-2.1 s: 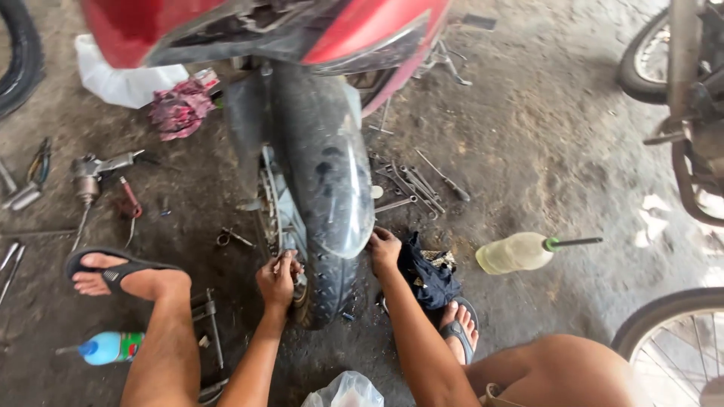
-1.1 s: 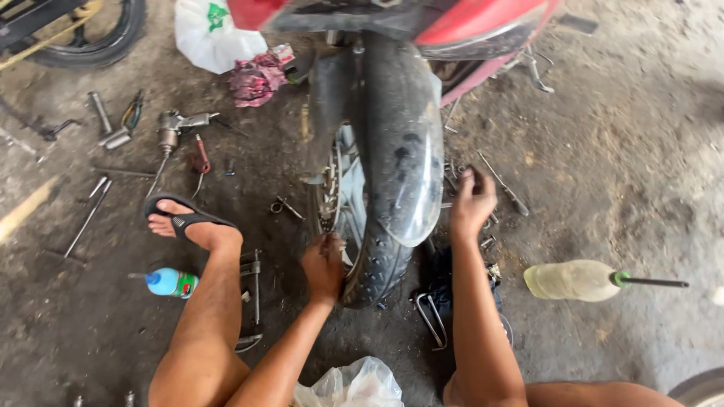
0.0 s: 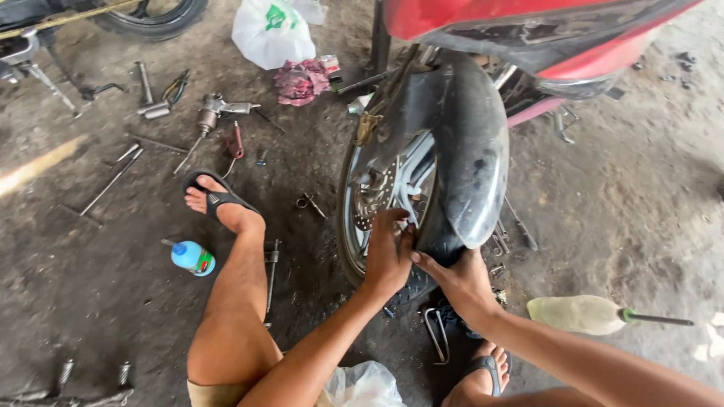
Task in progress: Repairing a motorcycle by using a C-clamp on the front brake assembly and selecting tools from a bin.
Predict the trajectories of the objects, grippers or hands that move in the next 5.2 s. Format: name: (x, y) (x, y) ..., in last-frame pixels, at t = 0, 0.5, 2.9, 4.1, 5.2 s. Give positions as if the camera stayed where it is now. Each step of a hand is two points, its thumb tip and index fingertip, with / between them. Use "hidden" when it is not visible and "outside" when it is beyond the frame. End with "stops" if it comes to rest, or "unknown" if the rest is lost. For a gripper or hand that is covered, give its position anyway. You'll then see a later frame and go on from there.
metal C-clamp: hidden hidden (389, 382) (467, 329) (460, 322)
left hand: (408, 239)/(405, 218) (412, 231)/(412, 266) (234, 202)/(222, 209) (431, 313)/(445, 290) (432, 328)/(434, 307)
right hand: (409, 264)/(444, 234) (401, 265)/(448, 244) (440, 322)/(447, 317) (491, 323)/(495, 317) (485, 319)/(492, 313)

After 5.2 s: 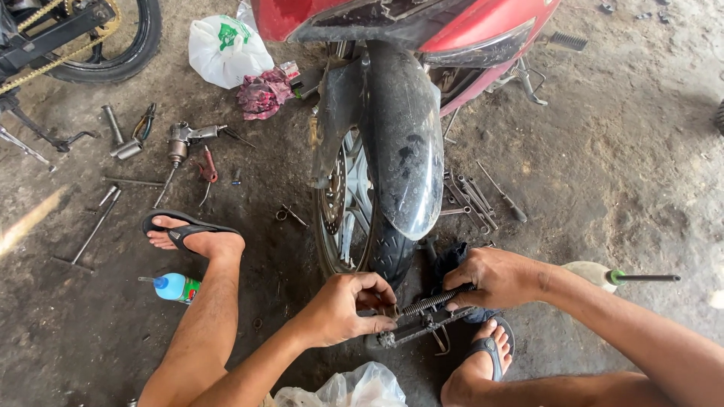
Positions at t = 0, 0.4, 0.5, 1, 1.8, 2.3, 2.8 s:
left hand: (390, 330)/(391, 308) (391, 330)/(393, 314) (397, 330)/(399, 312) (415, 336)/(406, 291) (414, 328)/(414, 305) (399, 335)/(409, 314) (410, 338)/(415, 320)
right hand: (452, 310)/(460, 302) (449, 311)/(457, 302) (450, 310)/(457, 301) (451, 303)/(452, 296) (447, 318)/(449, 313) (461, 317)/(464, 310) (465, 325)/(470, 318)

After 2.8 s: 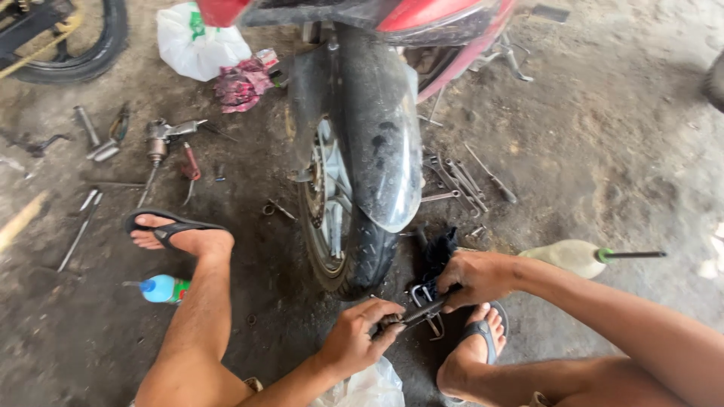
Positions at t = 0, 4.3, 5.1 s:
left hand: (395, 329)/(400, 310) outside unknown

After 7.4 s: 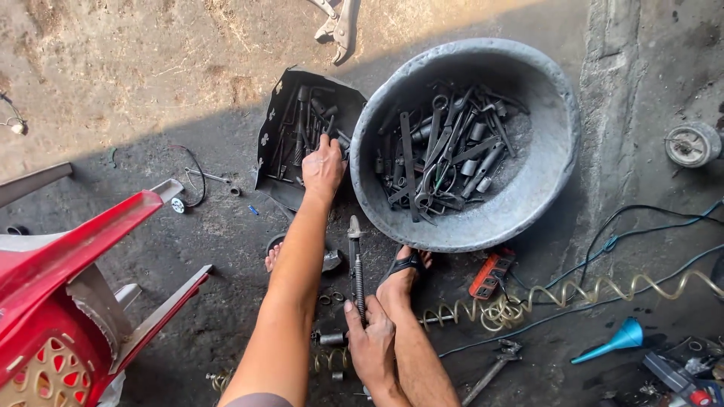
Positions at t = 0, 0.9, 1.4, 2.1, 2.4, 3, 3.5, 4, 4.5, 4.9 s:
metal C-clamp: (356, 266) (352, 258) (329, 270) (321, 269) (302, 281) (280, 297) (272, 299) (274, 299) (285, 295) (283, 295)
round metal socket cap: hidden (327, 220) (318, 250) (315, 260) (300, 271) (274, 306) (267, 303) (260, 307) (272, 301) (272, 302)
left hand: (336, 160)/(331, 151) (319, 225)/(321, 213) (315, 263)/(314, 251) (308, 274)/(311, 255) (288, 293)/(293, 270) (271, 324)/(265, 295) (264, 319)/(263, 298) (260, 326)/(256, 303) (274, 318)/(268, 301) (263, 316)/(267, 295)
right hand: (350, 309)/(351, 314) (352, 294)/(350, 301) (330, 301)/(335, 301) (326, 304)/(326, 312) (315, 318)/(315, 328) (318, 308)/(324, 309) (297, 335)/(297, 333) (291, 336)/(297, 331) (298, 327)/(306, 314) (294, 330)/(305, 321)

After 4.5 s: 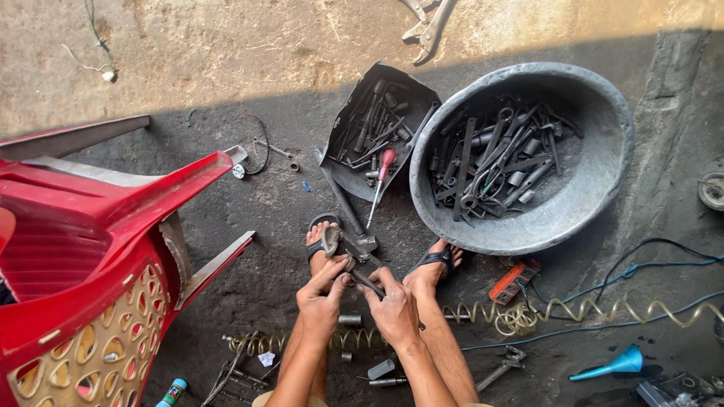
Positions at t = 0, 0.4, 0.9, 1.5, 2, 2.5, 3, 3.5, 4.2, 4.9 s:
metal C-clamp: (356, 260) (358, 259) (379, 241) (375, 255) outside outside outside outside outside outside
round metal socket cap: (346, 263) (349, 263) (376, 248) (377, 259) outside outside outside outside outside outside
left hand: (346, 278)/(343, 262) (341, 273)/(345, 257) (323, 284)/(335, 278) (343, 268)/(341, 259) outside outside outside outside outside outside
right hand: (363, 290)/(371, 280) (364, 290)/(374, 284) (384, 272)/(394, 271) (380, 287)/(390, 287) outside outside outside outside outside outside

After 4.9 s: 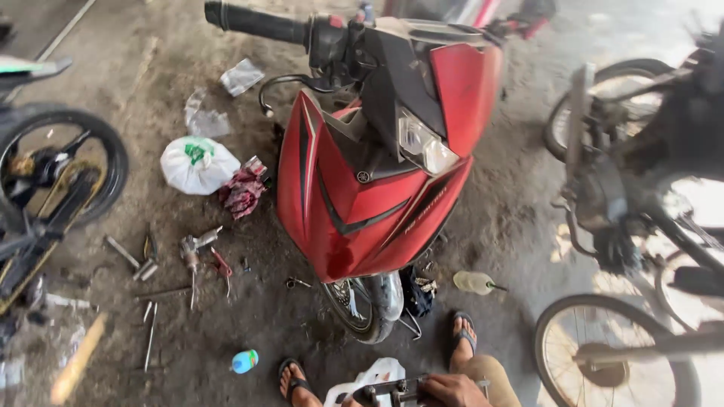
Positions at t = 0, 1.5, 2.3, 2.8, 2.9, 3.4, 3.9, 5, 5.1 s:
metal C-clamp: (394, 392) (403, 340) (401, 348) (403, 348) (403, 349) (405, 361) (401, 369) (400, 363) (400, 361)
round metal socket cap: (402, 389) (400, 332) (393, 340) (395, 339) (395, 340) (396, 343) (393, 347) (393, 339) (394, 334)
left hand: (370, 377)/(378, 373) (390, 343)/(384, 335) (386, 346)/(384, 343) (388, 346)/(385, 343) (388, 347)/(385, 343) (391, 356)/(389, 351) (393, 363)/(389, 359) (390, 356)/(388, 353) (391, 353)/(389, 351)
right hand: (429, 395)/(424, 387) (414, 333)/(412, 327) (409, 340)/(403, 333) (408, 340)/(404, 334) (408, 342)/(405, 337) (406, 352)/(405, 344) (404, 356)/(402, 347) (403, 345)/(403, 337) (405, 344)/(404, 334)

